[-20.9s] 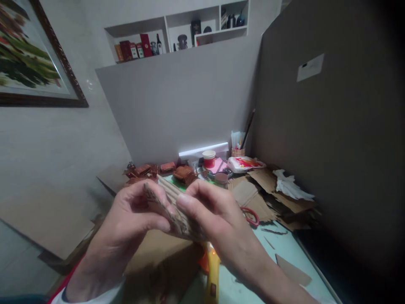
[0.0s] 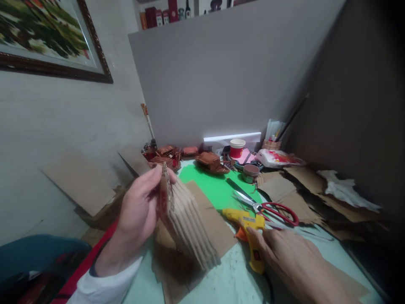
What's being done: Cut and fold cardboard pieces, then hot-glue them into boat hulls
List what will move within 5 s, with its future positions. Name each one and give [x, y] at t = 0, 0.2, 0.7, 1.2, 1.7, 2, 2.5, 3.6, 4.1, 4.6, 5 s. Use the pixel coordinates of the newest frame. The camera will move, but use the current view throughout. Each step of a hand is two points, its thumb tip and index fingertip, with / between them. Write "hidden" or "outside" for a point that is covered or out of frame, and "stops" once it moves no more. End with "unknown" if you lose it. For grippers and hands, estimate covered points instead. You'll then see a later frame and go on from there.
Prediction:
folded cardboard hull with red print: [185, 221] [195, 228] [218, 243] [224, 256] [224, 268] [222, 272] [223, 271] [225, 274] [229, 278] [222, 272] [224, 269]
left hand: [164, 164]/[174, 180] [176, 172]/[185, 188] [210, 206]/[208, 218] [222, 216]/[220, 234] [218, 227]/[213, 240] [219, 229]/[214, 243] [223, 232]/[215, 246] [227, 234]/[221, 249] [221, 231]/[224, 252] [220, 221]/[224, 241] [224, 218]/[225, 237]
right hand: [248, 229]/[269, 257] [243, 223]/[245, 243] [234, 226]/[227, 245] unknown

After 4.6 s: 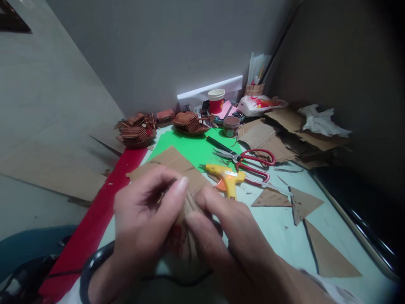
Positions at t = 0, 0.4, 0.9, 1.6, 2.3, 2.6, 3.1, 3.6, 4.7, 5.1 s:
folded cardboard hull with red print: [182, 230] [187, 226] [184, 227] [185, 226] [189, 227] [197, 226] [208, 229] [211, 238] [241, 183] [238, 182]
left hand: [182, 179]/[185, 199] [185, 175]/[188, 194] [182, 176]/[185, 199] [184, 183]/[182, 167] [186, 183]/[196, 187] [194, 182]/[195, 167] [209, 186]/[211, 173] [213, 184]/[225, 192] [246, 107]/[257, 116] [234, 125]/[245, 136]

